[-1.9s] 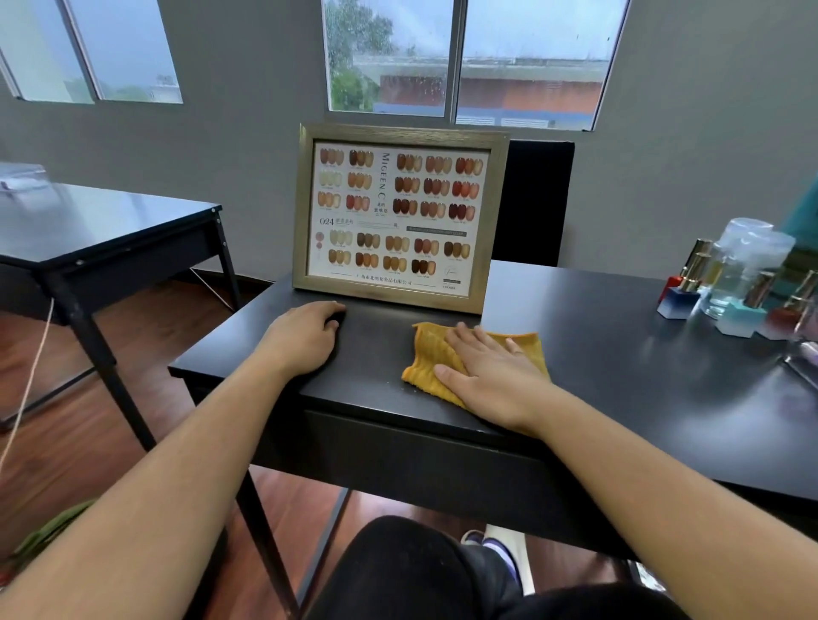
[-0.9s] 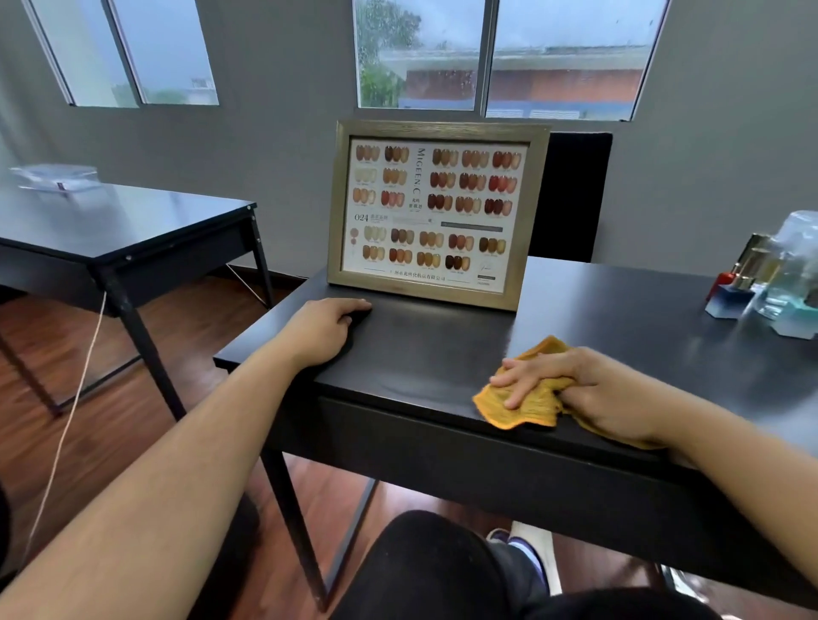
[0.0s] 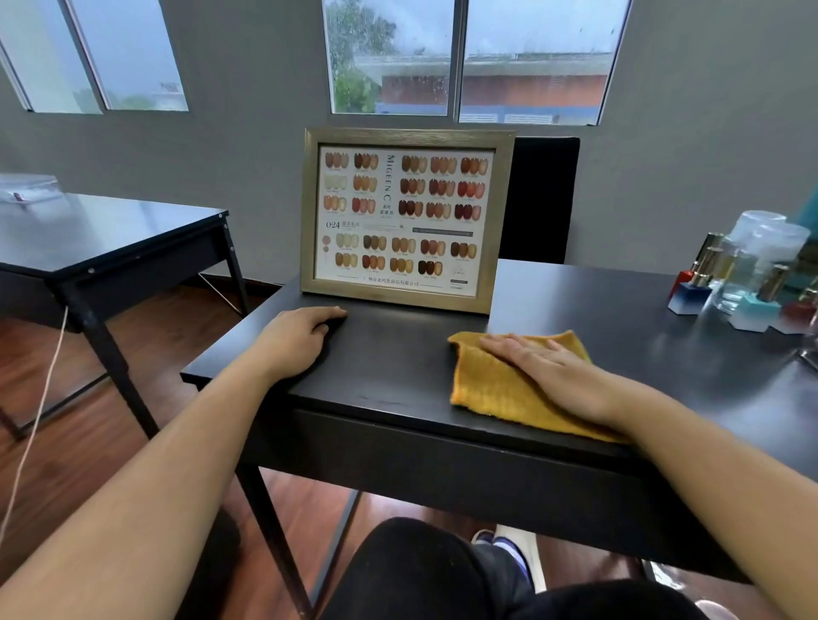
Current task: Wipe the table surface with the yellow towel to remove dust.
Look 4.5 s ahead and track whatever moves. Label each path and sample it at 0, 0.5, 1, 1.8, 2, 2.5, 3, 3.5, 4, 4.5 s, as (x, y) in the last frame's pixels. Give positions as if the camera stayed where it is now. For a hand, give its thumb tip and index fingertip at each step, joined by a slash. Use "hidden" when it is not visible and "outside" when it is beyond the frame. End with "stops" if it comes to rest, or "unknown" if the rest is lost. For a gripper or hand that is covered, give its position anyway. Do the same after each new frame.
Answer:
yellow towel: (527, 384) (565, 361) (418, 367) (618, 423) (615, 421) (425, 388) (601, 409) (477, 378) (696, 367) (540, 393)
left hand: (322, 320)/(345, 304) (323, 321)/(347, 305) (322, 321)/(347, 305) (322, 322)/(347, 306) (323, 320)/(347, 304) (322, 322)/(347, 306) (322, 321)/(347, 304) (365, 323)/(377, 305) (442, 333)/(443, 312) (439, 333)/(443, 313)
right hand: (509, 348)/(475, 334) (499, 365)/(526, 322) (367, 380)/(363, 340) (599, 479)/(560, 387) (587, 475)/(556, 383) (387, 423)/(375, 353) (585, 444)/(546, 368) (432, 394)/(425, 349) (647, 364)/(641, 326) (488, 406)/(476, 353)

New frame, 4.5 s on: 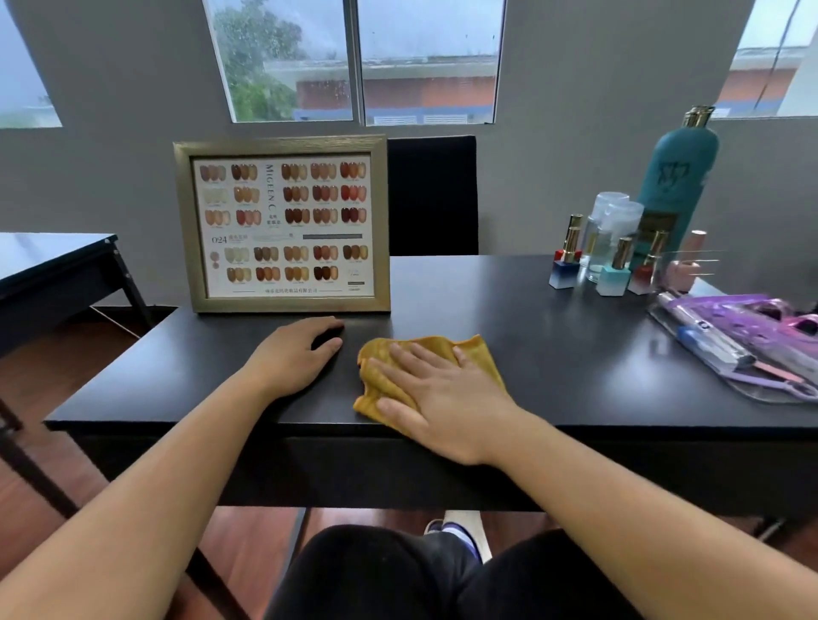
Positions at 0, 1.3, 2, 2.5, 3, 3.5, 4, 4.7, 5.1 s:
yellow towel: (427, 378) (547, 372) (422, 368) (433, 373) (187, 378) (303, 376) (126, 373) (324, 370) (320, 360)
left hand: (339, 335)/(343, 315) (339, 336)/(344, 314) (340, 338)/(345, 318) (498, 366)/(468, 328) (233, 362)/(231, 333) (352, 360)/(341, 326) (168, 350)/(164, 331) (364, 361)/(372, 329) (357, 333)/(340, 311)
right hand: (377, 399)/(368, 350) (518, 381)/(500, 338) (383, 375)/(379, 338) (494, 333)/(485, 317) (490, 338)/(480, 322) (488, 340)/(478, 322) (485, 339)/(476, 322) (478, 348)/(477, 319) (482, 345)/(478, 320)

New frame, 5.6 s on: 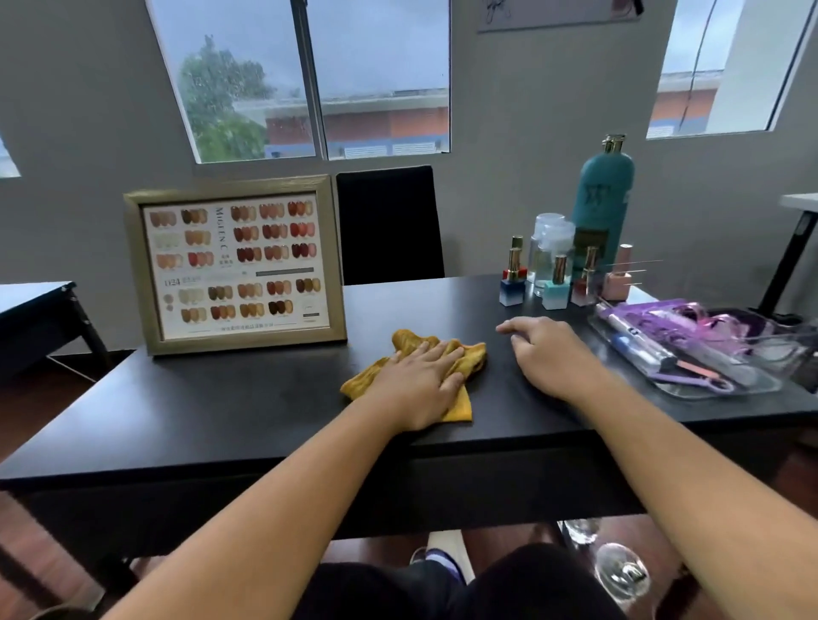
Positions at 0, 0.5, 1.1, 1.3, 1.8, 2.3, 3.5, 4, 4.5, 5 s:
yellow towel: (417, 376) (418, 367) (458, 351) (416, 392) (520, 369) (382, 396) (275, 407) (151, 419) (129, 419) (133, 414)
left hand: (464, 370)/(464, 341) (365, 366)/(359, 347) (348, 362)/(358, 346) (343, 360)/(357, 347) (345, 358)/(358, 347) (362, 351)/(371, 329) (269, 386)/(240, 399) (152, 400)/(132, 378) (109, 396)/(112, 348) (138, 399)/(144, 370)
right hand: (515, 334)/(493, 327) (393, 381)/(391, 348) (436, 355)/(439, 328) (419, 408)/(397, 376) (492, 376)/(499, 345) (393, 382)/(400, 344) (323, 383)/(343, 365) (215, 380)/(215, 349) (209, 361)/(204, 339) (163, 408)/(193, 368)

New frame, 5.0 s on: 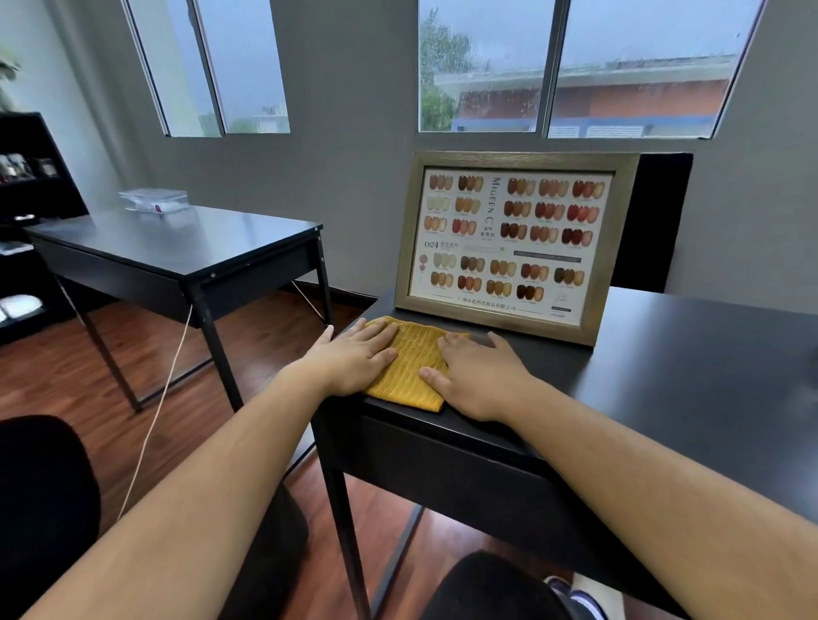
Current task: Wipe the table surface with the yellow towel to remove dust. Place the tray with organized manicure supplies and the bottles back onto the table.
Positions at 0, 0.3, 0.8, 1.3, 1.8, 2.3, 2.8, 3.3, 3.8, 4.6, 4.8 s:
yellow towel: (406, 364) (408, 362) (414, 364) (385, 358) hidden hidden hidden hidden hidden hidden hidden
left hand: (394, 346)/(395, 320) (407, 349)/(400, 319) (408, 348)/(399, 320) (677, 291)/(664, 236) outside outside outside outside outside outside outside
right hand: (420, 365)/(438, 332) (422, 364)/(437, 330) (428, 366)/(440, 330) (725, 299)/(723, 251) outside outside outside outside outside outside outside

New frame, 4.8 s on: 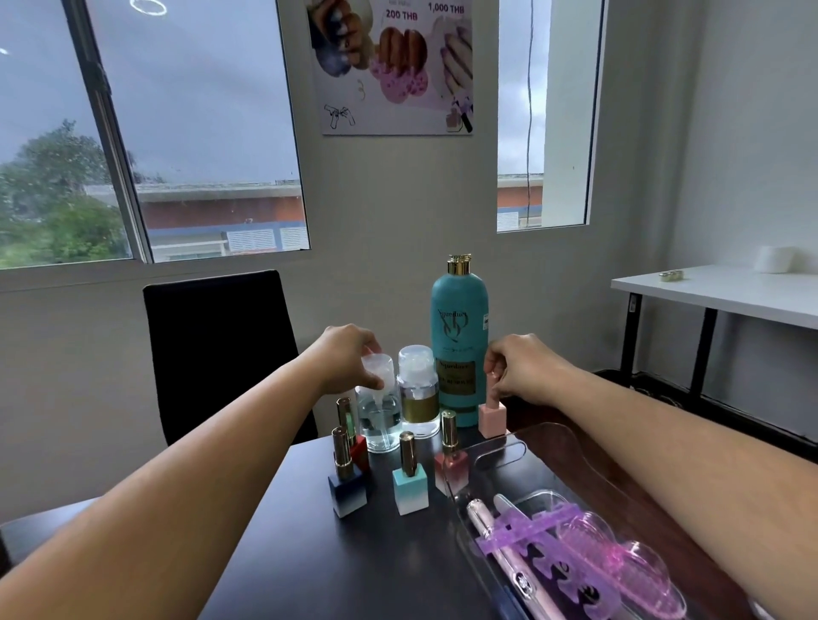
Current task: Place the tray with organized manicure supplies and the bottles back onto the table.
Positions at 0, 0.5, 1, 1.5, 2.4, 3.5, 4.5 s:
dusty rose nail polish bottle: (451, 464) (451, 464) (451, 463) (465, 425) (471, 418) hidden hidden
turquoise nail polish bottle: (410, 483) (410, 483) (409, 484) (436, 435) (449, 425) (444, 431) (444, 431)
red nail polish bottle: (354, 447) (354, 447) (354, 447) (354, 447) (354, 447) (347, 451) (333, 461)
left hand: (385, 382)/(378, 350) (394, 370)/(387, 341) (409, 443)/(410, 431) (435, 394)/(437, 390) (448, 393)/(447, 380) (334, 421)/(348, 399) (327, 417)/(323, 405)
right hand: (493, 398)/(487, 377) (478, 374)/(480, 360) (447, 429)/(436, 418) (460, 397)/(450, 382) (464, 382)/(455, 364) (333, 439)/(334, 423) (323, 455)/(337, 435)

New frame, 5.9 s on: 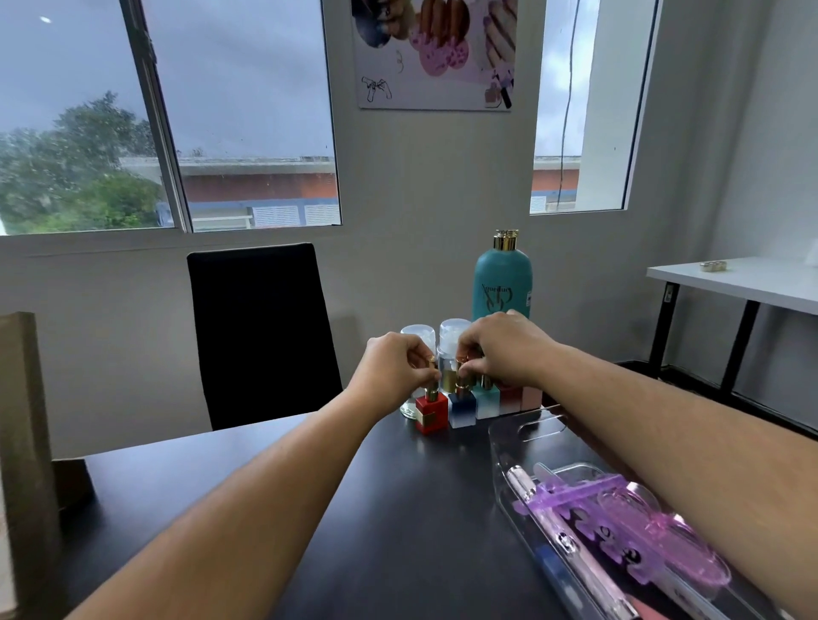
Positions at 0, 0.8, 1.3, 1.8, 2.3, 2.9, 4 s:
clear plastic tray of manicure supplies: (611, 524) (611, 524) (611, 524) (617, 534) (542, 591) outside outside
purple toe separator: (569, 493) (569, 493) (569, 493) (569, 493) (569, 493) (391, 577) outside
left hand: (439, 377)/(430, 367) (442, 368)/(436, 359) (443, 361)/(436, 334) (537, 481)/(494, 415) (424, 494)/(427, 442) (345, 510)/(354, 460) (341, 507)/(353, 468)
right hand: (453, 366)/(456, 355) (457, 359)/(460, 347) (461, 356)/(457, 340) (599, 449)/(600, 396) (538, 526)/(540, 447) outside/(387, 552) outside/(468, 605)

